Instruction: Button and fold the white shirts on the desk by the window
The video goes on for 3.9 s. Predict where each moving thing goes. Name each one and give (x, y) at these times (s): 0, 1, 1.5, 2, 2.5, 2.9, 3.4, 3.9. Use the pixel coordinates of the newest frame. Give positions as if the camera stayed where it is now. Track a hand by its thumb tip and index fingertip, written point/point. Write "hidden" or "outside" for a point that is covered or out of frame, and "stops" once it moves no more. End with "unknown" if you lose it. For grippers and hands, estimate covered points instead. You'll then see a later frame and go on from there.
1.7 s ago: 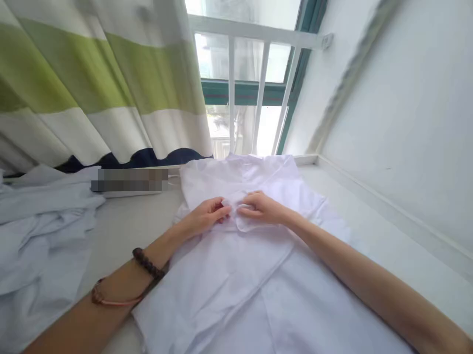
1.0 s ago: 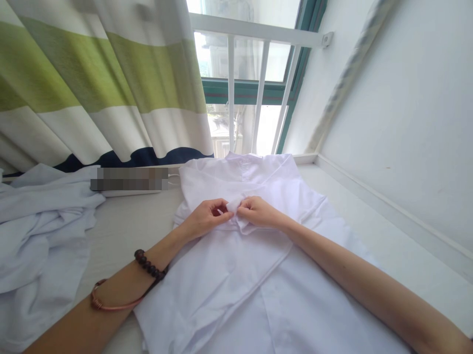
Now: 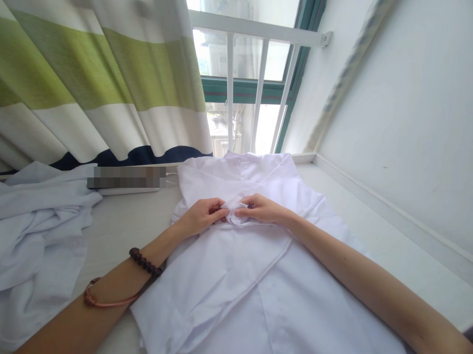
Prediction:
right hand: (234, 215)/(242, 219) (234, 217)/(244, 219) (232, 215)/(247, 219) (232, 213)/(252, 215) (233, 213)/(249, 217) (233, 212)/(236, 195) (235, 210)/(236, 212) (235, 211)/(236, 214)

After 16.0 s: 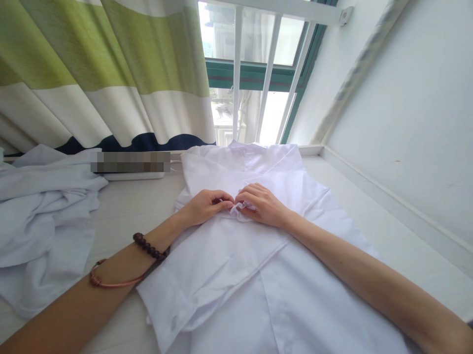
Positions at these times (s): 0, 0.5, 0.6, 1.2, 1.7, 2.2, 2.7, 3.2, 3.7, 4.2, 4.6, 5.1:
white button-up shirt: (256, 241) (256, 241) (256, 241) (255, 241) (255, 241) (253, 237) (252, 235) (252, 235) (247, 235) (250, 229) stops
left hand: (234, 204)/(234, 207) (234, 202)/(235, 203) (234, 202)/(234, 204) (232, 208)/(235, 209) (235, 202)/(236, 193) (237, 218)/(241, 197) (237, 218)/(241, 197) (235, 218)/(246, 199) (272, 217)/(273, 212) (300, 224)/(307, 225) (311, 221)/(319, 217) (312, 226)/(322, 225)
right hand: (238, 208)/(235, 205) (240, 204)/(238, 203) (241, 203)/(239, 204) (241, 202)/(245, 205) (272, 178)/(272, 182) (326, 187)/(316, 184) (328, 222)/(320, 206) (343, 238)/(342, 228) (335, 207)/(339, 196) (332, 205)/(333, 195) (339, 213)/(329, 185) (349, 219)/(332, 183)

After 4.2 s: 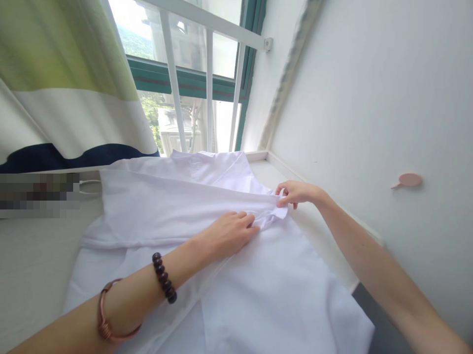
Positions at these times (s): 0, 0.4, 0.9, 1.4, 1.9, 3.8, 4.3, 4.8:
white button-up shirt: (197, 254) (196, 255) (197, 254) (199, 254) (198, 258) (202, 271) (199, 267) (192, 261)
left hand: (247, 236)/(254, 235) (256, 230)/(264, 224) (256, 236)/(266, 232) (253, 236)/(266, 236) (205, 214)/(209, 199) unknown
right hand: (274, 209)/(276, 199) (276, 218)/(271, 191) (284, 222)/(273, 189) (284, 236)/(271, 197) (276, 201)/(274, 193) (198, 166)/(195, 163) (215, 151)/(221, 158) (192, 156)/(195, 158)

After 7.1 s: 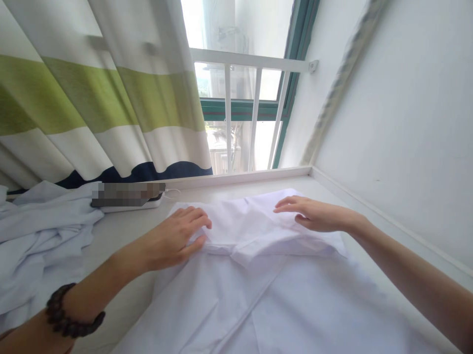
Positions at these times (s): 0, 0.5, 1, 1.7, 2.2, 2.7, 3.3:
left hand: (202, 235)/(209, 231) (224, 227)/(224, 210) unknown
right hand: (294, 220)/(273, 214) (260, 207)/(259, 195) (252, 200)/(251, 191) (278, 186)/(285, 190) (279, 181)/(279, 186) (287, 180)/(285, 183) (283, 189)/(287, 183)

